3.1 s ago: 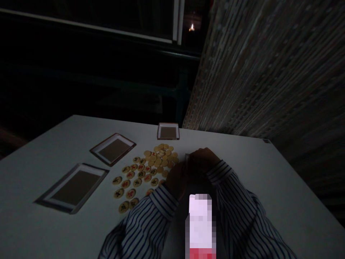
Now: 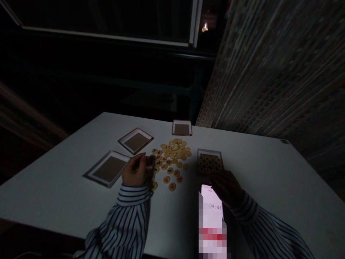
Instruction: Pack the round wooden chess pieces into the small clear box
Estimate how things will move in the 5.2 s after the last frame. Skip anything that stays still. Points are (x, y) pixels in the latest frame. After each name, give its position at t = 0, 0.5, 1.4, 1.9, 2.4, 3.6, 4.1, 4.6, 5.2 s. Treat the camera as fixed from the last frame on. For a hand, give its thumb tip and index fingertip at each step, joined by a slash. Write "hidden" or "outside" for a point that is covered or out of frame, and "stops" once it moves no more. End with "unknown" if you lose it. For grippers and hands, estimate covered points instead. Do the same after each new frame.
left hand: (145, 158)/(145, 155) (153, 145)/(154, 142) (157, 151)/(159, 146) (167, 156)/(168, 150) (168, 158)/(169, 151) (165, 154)/(166, 148) (167, 155)/(168, 153) (174, 156)/(175, 154) (175, 155)/(177, 152)
right hand: (213, 182)/(208, 178) (198, 169)/(196, 168) (178, 157)/(178, 155) (172, 152)/(175, 150) (168, 152)/(171, 152) (185, 158)/(183, 152) (190, 162)/(190, 158) stops

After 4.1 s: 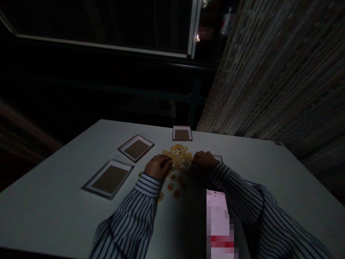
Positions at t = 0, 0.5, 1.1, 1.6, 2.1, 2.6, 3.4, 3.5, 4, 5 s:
round wooden chess piece with dark character: hidden hidden hidden (175, 152) (168, 154) (167, 160) hidden hidden hidden hidden
left hand: (171, 162)/(172, 159) (177, 162)/(178, 160) (178, 161)/(180, 158) (175, 155)/(173, 151) (166, 154)/(166, 151) (165, 159)/(166, 155) (150, 161)/(149, 159) (146, 161)/(147, 159) (144, 162)/(145, 159) (172, 159)/(174, 155)
right hand: (193, 168)/(192, 164) (193, 168)/(192, 162) (193, 167)/(194, 162) (192, 167)/(191, 161) (185, 164)/(183, 160) (167, 166)/(167, 159) (165, 179)/(164, 174) (165, 182)/(165, 178) (164, 187)/(164, 185) (182, 161)/(183, 161)

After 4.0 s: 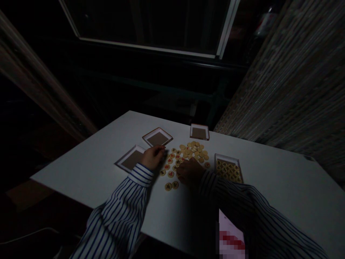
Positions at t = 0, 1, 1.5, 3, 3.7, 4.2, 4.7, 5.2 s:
round wooden chess piece with dark character: hidden hidden hidden (193, 146) (210, 149) (217, 149) (227, 148) (229, 147)
left hand: (165, 151)/(166, 149) (189, 153)/(191, 150) unknown
right hand: (180, 177)/(180, 175) (199, 156)/(199, 156) (200, 155)/(200, 154) (198, 150)/(197, 145) (226, 149)/(223, 143) (225, 153)/(222, 148) (227, 153)/(225, 145) (228, 152)/(227, 146)

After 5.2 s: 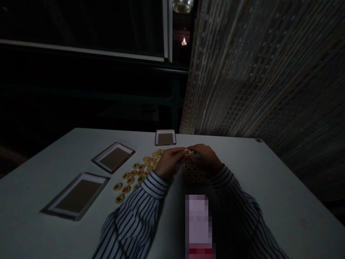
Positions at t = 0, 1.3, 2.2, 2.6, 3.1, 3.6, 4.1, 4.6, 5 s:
round wooden chess piece with dark character: (188, 152) (184, 159) (183, 162) (183, 162) (183, 163) (183, 163) (183, 162) stops
left hand: (188, 152)/(189, 149) (182, 160)/(185, 161) (183, 162)/(187, 161) (184, 163)/(188, 162) (184, 163)/(189, 161) (185, 163)/(190, 161) (184, 164)/(189, 160) (185, 164)/(189, 161) (182, 165)/(186, 161)
right hand: (188, 157)/(187, 150) (188, 162)/(189, 158) (187, 161)/(188, 161) (187, 163)/(189, 162) (187, 163)/(188, 163) (187, 163)/(188, 163) (187, 163)/(188, 163) (187, 163)/(188, 163) (193, 158)/(192, 158)

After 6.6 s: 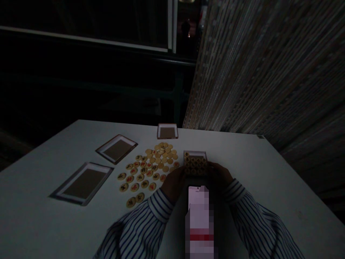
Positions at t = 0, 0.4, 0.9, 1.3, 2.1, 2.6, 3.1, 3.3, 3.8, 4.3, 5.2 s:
left hand: (188, 173)/(193, 168) (188, 174)/(193, 168) (186, 174)/(190, 168) (186, 174)/(189, 169) (187, 175)/(189, 171) (174, 177)/(178, 172) (124, 183)/(126, 177) (114, 188)/(116, 182) (119, 193)/(119, 185) (124, 194)/(124, 185) (122, 193)/(123, 184)
right hand: (210, 169)/(205, 162) (210, 169)/(205, 162) (210, 169)/(207, 162) (210, 169)/(207, 161) (213, 166)/(210, 162) (209, 161)/(205, 157) (177, 166)/(173, 163) (166, 173)/(163, 169) (152, 185)/(153, 182) (145, 188)/(144, 184) (147, 188)/(144, 184)

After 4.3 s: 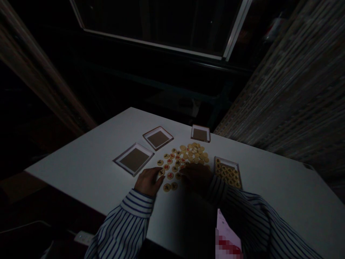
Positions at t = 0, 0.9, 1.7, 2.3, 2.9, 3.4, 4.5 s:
round wooden chess piece with black cross-like character: (162, 172) (161, 171) (171, 169) (184, 169) (197, 169) (207, 167) (233, 157)
left hand: (163, 177)/(162, 169) (161, 175)/(162, 168) (173, 173)/(170, 162) (185, 173)/(184, 163) (197, 173)/(197, 165) (207, 171)/(208, 163) (233, 162)/(236, 153)
right hand: (183, 177)/(181, 173) (185, 178)/(181, 174) (191, 178)/(187, 171) (205, 174)/(200, 168) (220, 170)/(214, 164) (227, 168)/(222, 163) (239, 159)/(237, 158)

